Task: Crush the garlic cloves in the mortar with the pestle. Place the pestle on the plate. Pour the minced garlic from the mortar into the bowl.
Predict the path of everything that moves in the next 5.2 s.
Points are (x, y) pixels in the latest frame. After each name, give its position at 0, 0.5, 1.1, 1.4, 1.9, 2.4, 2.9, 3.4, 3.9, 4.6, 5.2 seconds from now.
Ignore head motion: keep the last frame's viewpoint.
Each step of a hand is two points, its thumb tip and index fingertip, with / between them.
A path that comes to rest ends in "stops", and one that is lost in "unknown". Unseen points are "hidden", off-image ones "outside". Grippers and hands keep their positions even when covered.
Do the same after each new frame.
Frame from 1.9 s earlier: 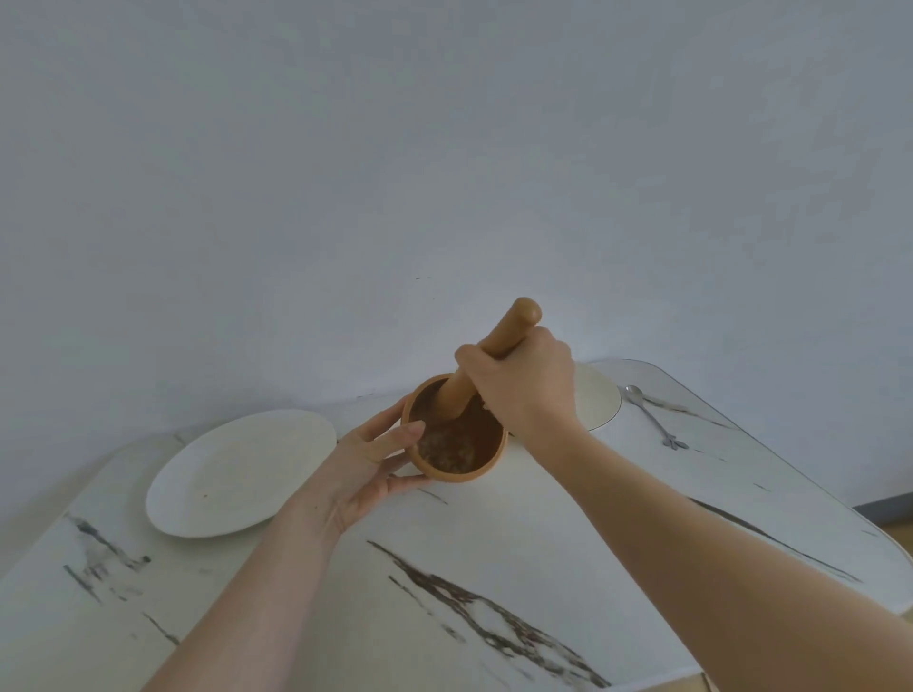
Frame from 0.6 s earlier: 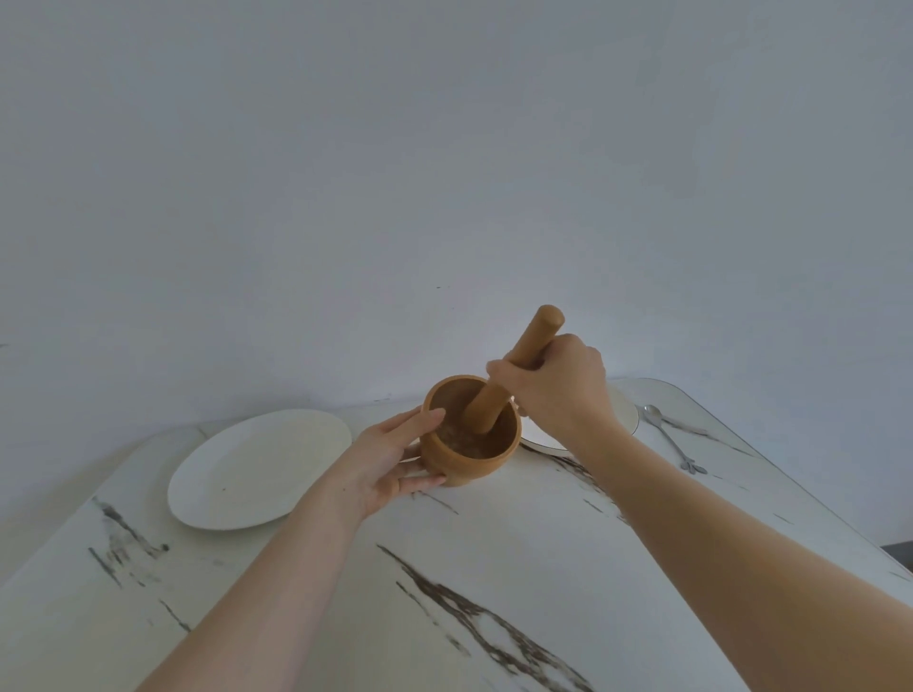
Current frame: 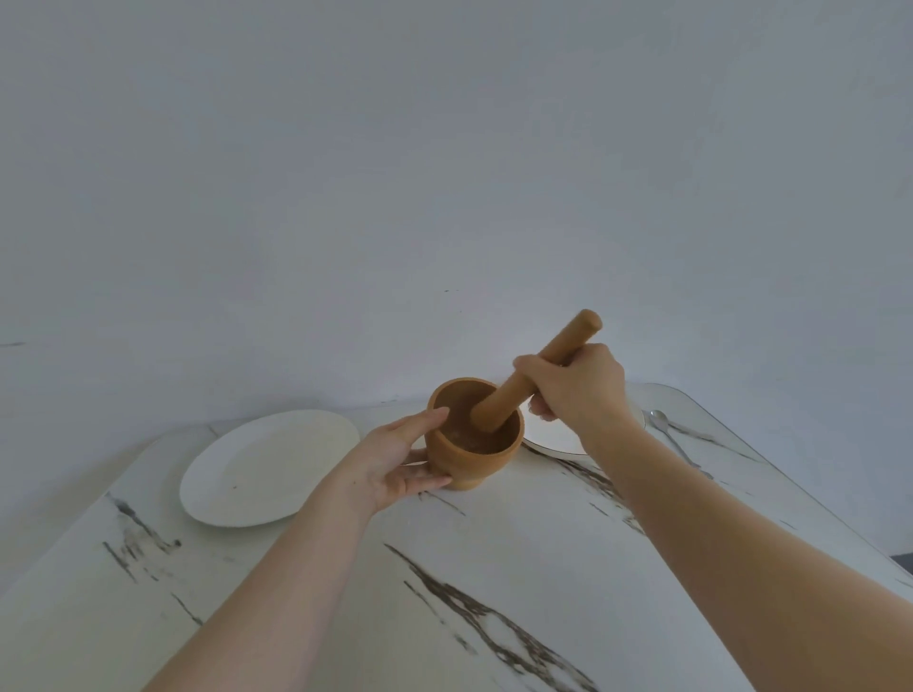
wooden mortar: (475, 435) (465, 434) (461, 434) (461, 434) (461, 434) (461, 434) (461, 434) (461, 434) (470, 432) (450, 398) (476, 382)
wooden pestle: (536, 371) (544, 387) (538, 377) (497, 344) (291, 431) (255, 492) (253, 512) stops
white bowl with flower pattern: (564, 434) (564, 434) (564, 434) (564, 434) (564, 434) (564, 434) (564, 434) (564, 434) (564, 434) (572, 424) (538, 463)
left hand: (454, 415)/(444, 425) (440, 400)/(435, 417) (404, 390)/(412, 399) (341, 379)/(347, 375) (217, 442)/(221, 426) (187, 461)/(196, 444) (226, 443)/(232, 425) (399, 398)/(396, 410) (451, 412)/(440, 428) (443, 395)/(430, 406) (466, 384)/(449, 394)
right hand: (528, 359)/(532, 375) (542, 368)/(546, 386) (531, 360)/(534, 376) (486, 330)/(491, 344) (277, 432)/(280, 417) (240, 520)/(230, 468) (275, 515)/(246, 468) (464, 403)/(436, 395) (596, 431)/(584, 412) (630, 451)/(647, 419) (614, 476)/(601, 470)

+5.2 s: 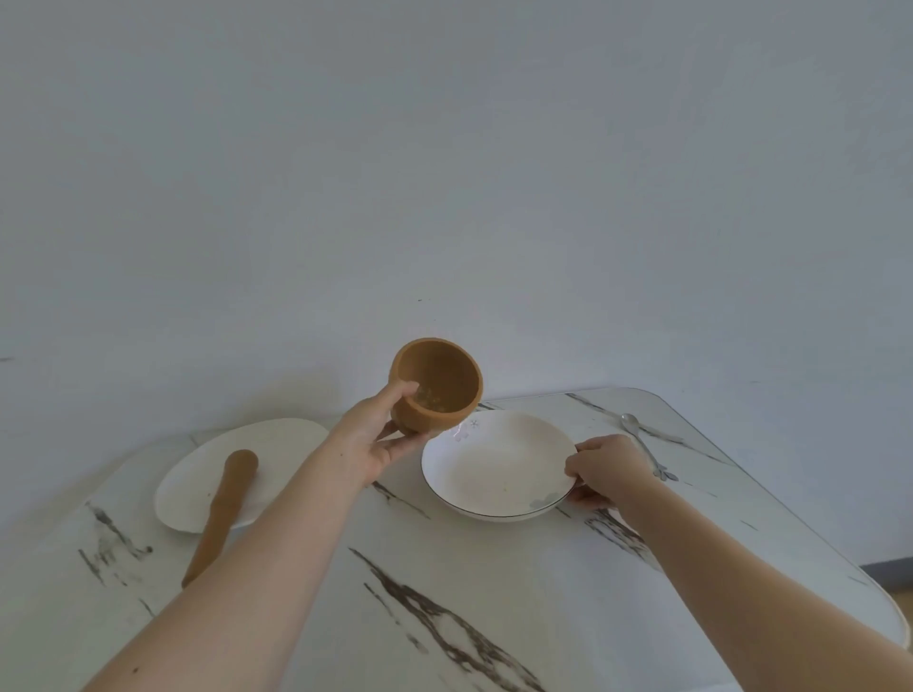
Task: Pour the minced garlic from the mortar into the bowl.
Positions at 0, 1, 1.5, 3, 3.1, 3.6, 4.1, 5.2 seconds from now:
wooden mortar: (435, 387) (505, 409) (463, 387) (457, 388) (456, 388) (455, 388) (466, 389) (481, 393)
small metal spoon: (646, 448) (646, 448) hidden (611, 450) (611, 456) (560, 371) (498, 391) hidden
left hand: (427, 389)/(414, 399) (489, 452)/(477, 358) (453, 402)/(443, 402) (441, 408)/(440, 398) (439, 407)/(438, 398) (440, 406)/(439, 387) (450, 409)/(441, 377) (471, 423)/(442, 372)
right hand: (575, 477)/(566, 472) (603, 458)/(585, 453) (623, 453)/(601, 450) (640, 459)/(633, 455) (641, 465)/(635, 458) (565, 381)/(561, 385) (531, 391)/(518, 399) (547, 413)/(541, 428)

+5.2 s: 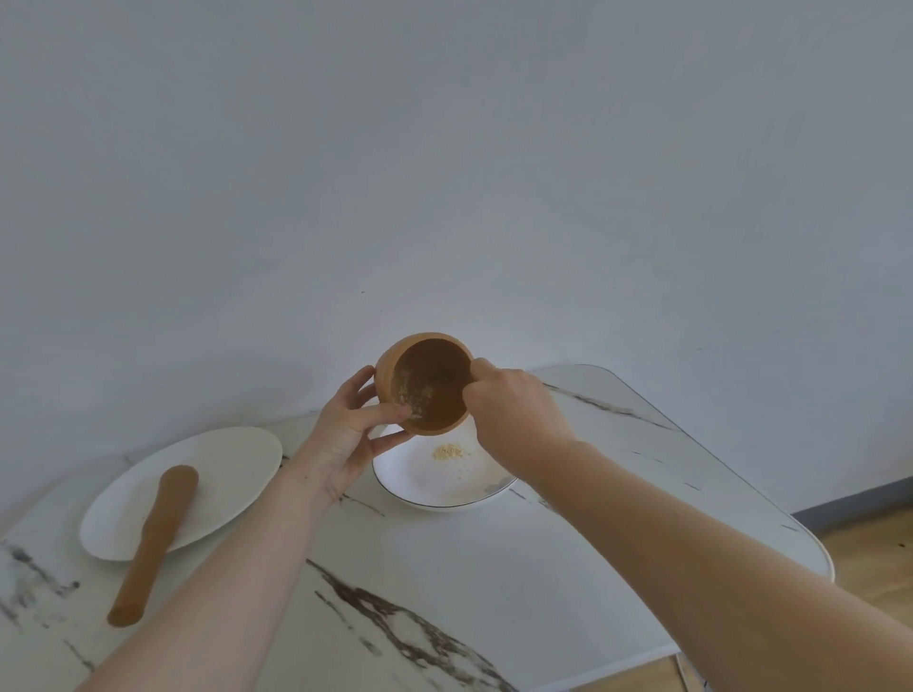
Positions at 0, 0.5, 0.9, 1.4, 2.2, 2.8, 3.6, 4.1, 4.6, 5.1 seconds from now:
wooden mortar: (425, 384) (426, 381) (427, 381) (424, 384) (412, 386) (414, 385) (418, 388) (407, 375) (422, 381) (438, 385)
small metal spoon: hidden (447, 390) hidden hidden (427, 405) (525, 413) (527, 418) (524, 398) (527, 387) (538, 404)
left hand: (417, 416)/(389, 365) (418, 416)/(410, 376) (416, 418)/(411, 373) (421, 427)/(414, 378) (402, 424)/(401, 384) (426, 418)/(370, 353) (430, 421)/(385, 360) (399, 410)/(395, 387) (431, 431)/(383, 350) (432, 432)/(403, 343)
right hand: (494, 398)/(487, 414) (502, 437)/(487, 431) (488, 392)/(473, 399) (486, 392)/(473, 400) (510, 441)/(489, 441) (565, 415)/(540, 413) (568, 435)/(551, 424) (546, 407)/(532, 399) (559, 398)/(546, 397) (573, 413)/(558, 411)

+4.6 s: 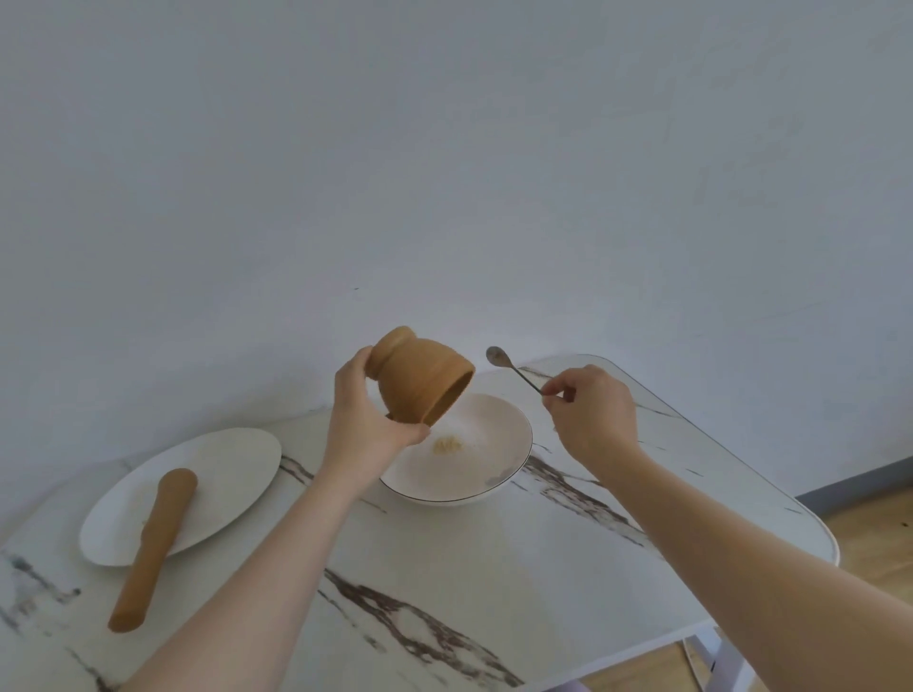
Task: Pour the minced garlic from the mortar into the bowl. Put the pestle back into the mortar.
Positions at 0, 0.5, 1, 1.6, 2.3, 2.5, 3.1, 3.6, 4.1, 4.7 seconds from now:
wooden mortar: (419, 375) (435, 379) (442, 393) (413, 365) (421, 377) (417, 383) (387, 370) (334, 417) stops
small metal spoon: (525, 378) (536, 395) (533, 396) (466, 381) (433, 400) (440, 411) (491, 414) (525, 409) stops
left hand: (430, 426)/(379, 346) (431, 427)/(399, 338) (434, 431)/(411, 346) (404, 403)/(395, 366) (412, 418)/(409, 375) (414, 423)/(396, 373) (403, 405)/(342, 352) (314, 400)/(304, 416) (316, 411)/(310, 414) (378, 461)/(372, 489)
right hand: (558, 388)/(545, 388) (572, 403)/(557, 402) (567, 402)/(554, 401) (499, 377)/(484, 380) (493, 408)/(475, 416) (520, 427)/(490, 433) (535, 405)/(516, 412) (542, 423)/(540, 421) (542, 426)/(538, 423) (553, 415)/(543, 407)

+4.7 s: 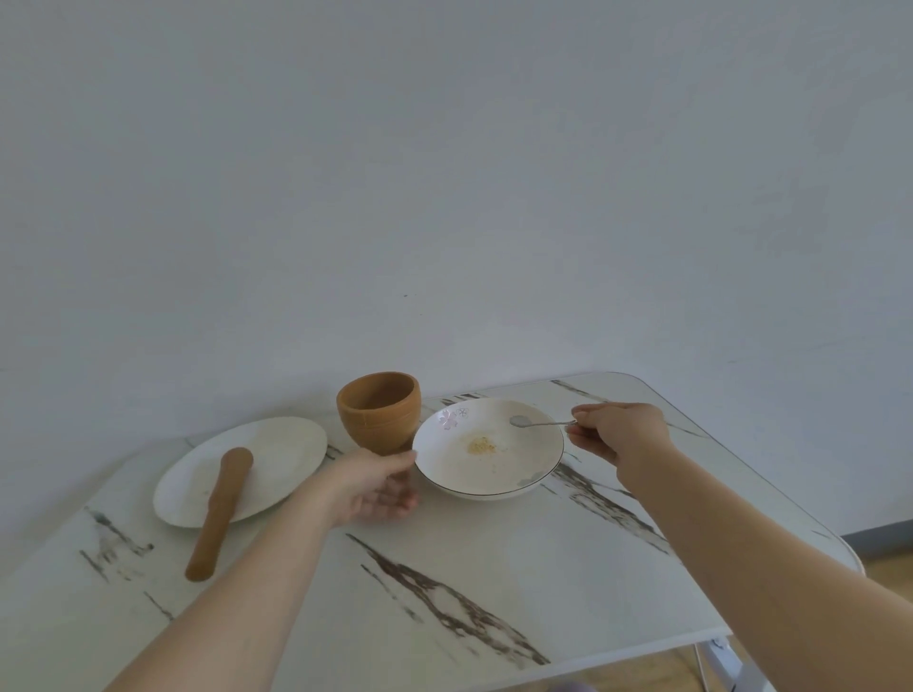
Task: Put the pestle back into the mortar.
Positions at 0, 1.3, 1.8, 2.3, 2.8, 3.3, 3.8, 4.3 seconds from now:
white bowl with flower pattern: (488, 448) (551, 404) (550, 404) (550, 402) (542, 404) stops
small metal spoon: (553, 424) (602, 417) (600, 420) (602, 420) (583, 413) stops
left hand: (419, 454)/(411, 480) (507, 413)/(503, 427) (507, 411)/(503, 423) (500, 407)/(499, 420) (458, 391)/(460, 399) (279, 399)/(288, 410) (184, 456)/(196, 461) (176, 474)/(185, 481)
right hand: (585, 424)/(576, 417) (631, 417)/(628, 409) (627, 421)/(629, 417) (637, 410)/(638, 411) (612, 383)/(595, 382) (389, 426)/(376, 434) (277, 483)/(245, 460) (238, 541)/(202, 530)

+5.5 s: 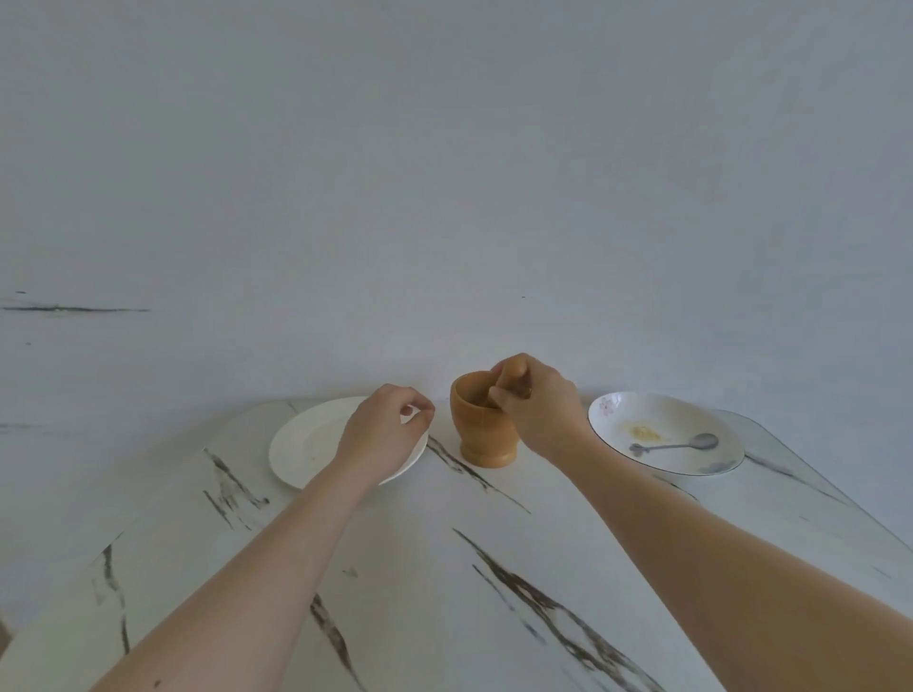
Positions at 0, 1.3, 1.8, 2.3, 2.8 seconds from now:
small metal spoon: (675, 447) (675, 447) (699, 455) (725, 464) (719, 467)
left hand: (425, 406)/(433, 409) (440, 380)/(451, 375) (434, 365)/(445, 359) (456, 334)/(466, 325) (622, 347)/(639, 342)
right hand: (499, 385)/(496, 378) (660, 464)/(631, 445) (678, 427)/(649, 419) (782, 481)/(768, 476) (766, 481)/(770, 482)

